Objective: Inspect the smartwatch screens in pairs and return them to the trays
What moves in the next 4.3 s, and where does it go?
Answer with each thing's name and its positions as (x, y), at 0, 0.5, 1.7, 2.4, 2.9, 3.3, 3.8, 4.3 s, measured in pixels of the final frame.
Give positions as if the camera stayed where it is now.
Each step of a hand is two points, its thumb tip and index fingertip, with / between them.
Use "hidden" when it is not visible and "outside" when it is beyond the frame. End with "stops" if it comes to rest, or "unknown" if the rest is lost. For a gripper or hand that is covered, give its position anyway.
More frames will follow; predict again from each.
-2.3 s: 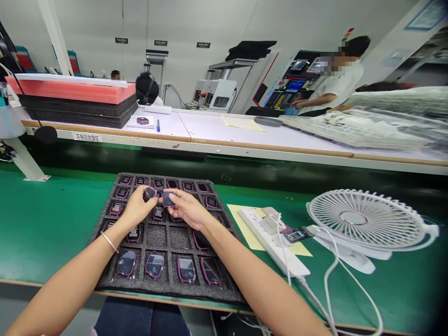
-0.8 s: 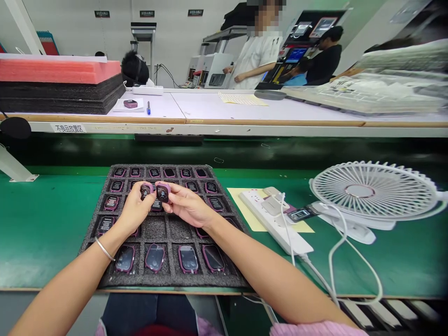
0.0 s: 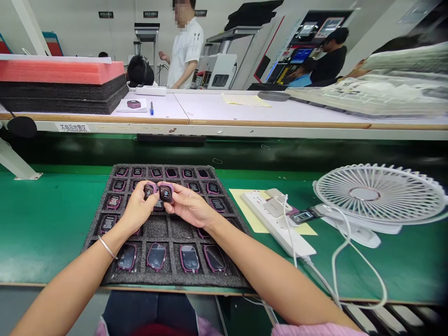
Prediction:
left hand: (161, 193)/(155, 188) (162, 193)/(156, 185) (162, 194)/(156, 186) (154, 179)/(153, 184) (157, 190)/(155, 181) (159, 194)/(155, 182) (161, 193)/(156, 183) (160, 199)/(158, 183)
right hand: (171, 195)/(159, 184) (172, 194)/(160, 183) (173, 194)/(161, 184) (172, 183)/(166, 181) (173, 191)/(168, 181) (171, 194)/(167, 181) (171, 196)/(167, 181) (169, 201)/(167, 182)

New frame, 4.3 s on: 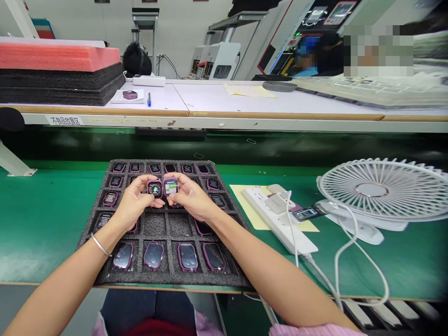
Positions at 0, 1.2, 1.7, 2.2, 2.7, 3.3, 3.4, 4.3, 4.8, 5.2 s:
purple smartwatch: (155, 189) hidden hidden hidden (142, 187) (143, 187) (143, 187) (150, 185) (153, 187) (153, 188)

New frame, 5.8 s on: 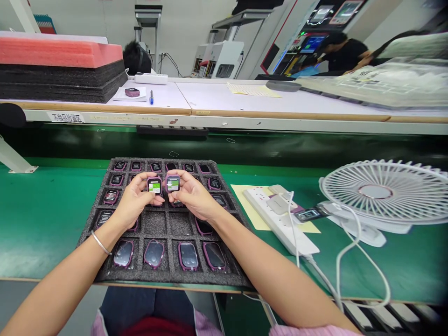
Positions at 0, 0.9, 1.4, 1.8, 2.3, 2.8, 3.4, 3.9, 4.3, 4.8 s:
purple smartwatch: (155, 186) (157, 189) (156, 189) (155, 187) (201, 317) (142, 160) (157, 176) stops
purple smartwatch: (173, 184) (175, 186) (174, 186) (173, 185) (171, 187) (258, 285) (179, 174) stops

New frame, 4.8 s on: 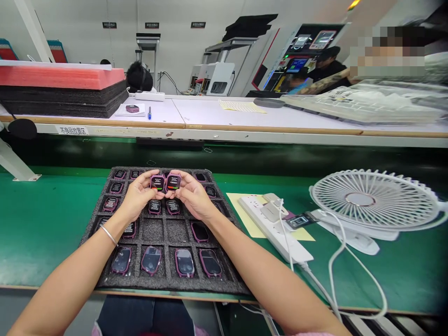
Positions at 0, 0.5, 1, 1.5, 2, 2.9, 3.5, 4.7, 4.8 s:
purple smartwatch: (158, 183) (158, 182) (157, 182) (157, 184) (158, 184) (160, 186) (153, 109) (154, 180) (154, 181)
purple smartwatch: (174, 182) (175, 181) (174, 182) (173, 183) (174, 183) (175, 185) (177, 109) (172, 180) (171, 181)
left hand: (161, 191)/(160, 172) (161, 192)/(159, 171) (161, 192)/(159, 172) (163, 192)/(158, 174) (161, 191)/(159, 173) (159, 190)/(161, 175) (160, 123)/(154, 86) (162, 185)/(158, 168) (162, 187)/(158, 172)
right hand: (174, 192)/(172, 173) (174, 192)/(172, 173) (174, 193)/(172, 173) (173, 194)/(170, 175) (171, 192)/(171, 174) (170, 192)/(171, 176) (183, 92)/(176, 89) (172, 184)/(168, 171) (172, 184)/(167, 174)

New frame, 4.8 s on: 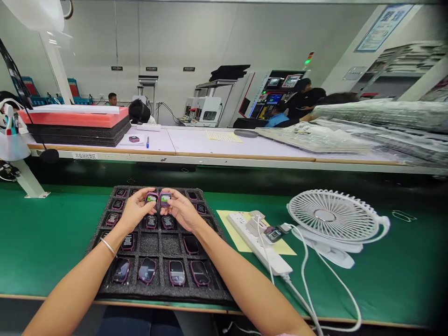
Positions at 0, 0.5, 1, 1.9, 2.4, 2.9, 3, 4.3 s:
purple smartwatch: (151, 199) (154, 204) (152, 204) (152, 209) (152, 209) (151, 209) (151, 208) (144, 227)
purple smartwatch: (165, 199) (167, 203) (166, 204) (167, 210) (168, 208) (166, 208) (166, 207) (163, 226)
black foam watch tray: (160, 238) (160, 238) (160, 238) (160, 238) (160, 238) (160, 238) (160, 238) (150, 224)
left hand: (158, 204)/(155, 191) (157, 206)/(156, 194) (155, 207)/(154, 195) (150, 203)/(154, 199) (149, 205)/(154, 200) (159, 215)/(154, 200) (159, 217)/(154, 198) (129, 272)/(137, 244)
right hand: (166, 202)/(162, 193) (165, 205)/(164, 196) (167, 213)/(164, 197) (171, 197)/(164, 202) (166, 208)/(166, 200) (168, 211)/(165, 201) (167, 213)/(164, 198) (209, 241)/(207, 229)

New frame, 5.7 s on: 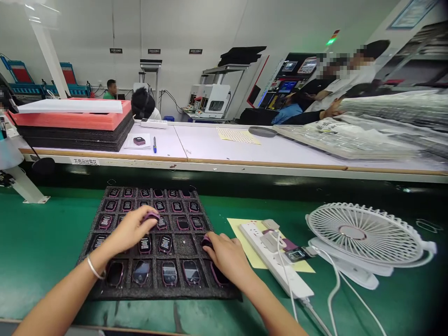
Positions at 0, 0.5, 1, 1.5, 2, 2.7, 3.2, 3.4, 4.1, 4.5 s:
purple smartwatch: (152, 218) (93, 216) (152, 197) (154, 206) (156, 210) stops
purple smartwatch: (207, 244) (214, 245) (179, 207) (170, 208) (170, 212) (171, 212) (173, 213) stops
left hand: (155, 218)/(158, 216) (95, 209)/(94, 210) (157, 188)/(153, 192) (161, 210)/(157, 202) (161, 215)/(160, 205) (161, 215)/(158, 204) (164, 217)/(162, 206) stops
right hand: (208, 245)/(206, 242) (214, 243)/(212, 242) (177, 200)/(174, 200) (173, 209)/(167, 199) (175, 213)/(166, 202) (176, 214)/(167, 202) (178, 215)/(168, 203) stops

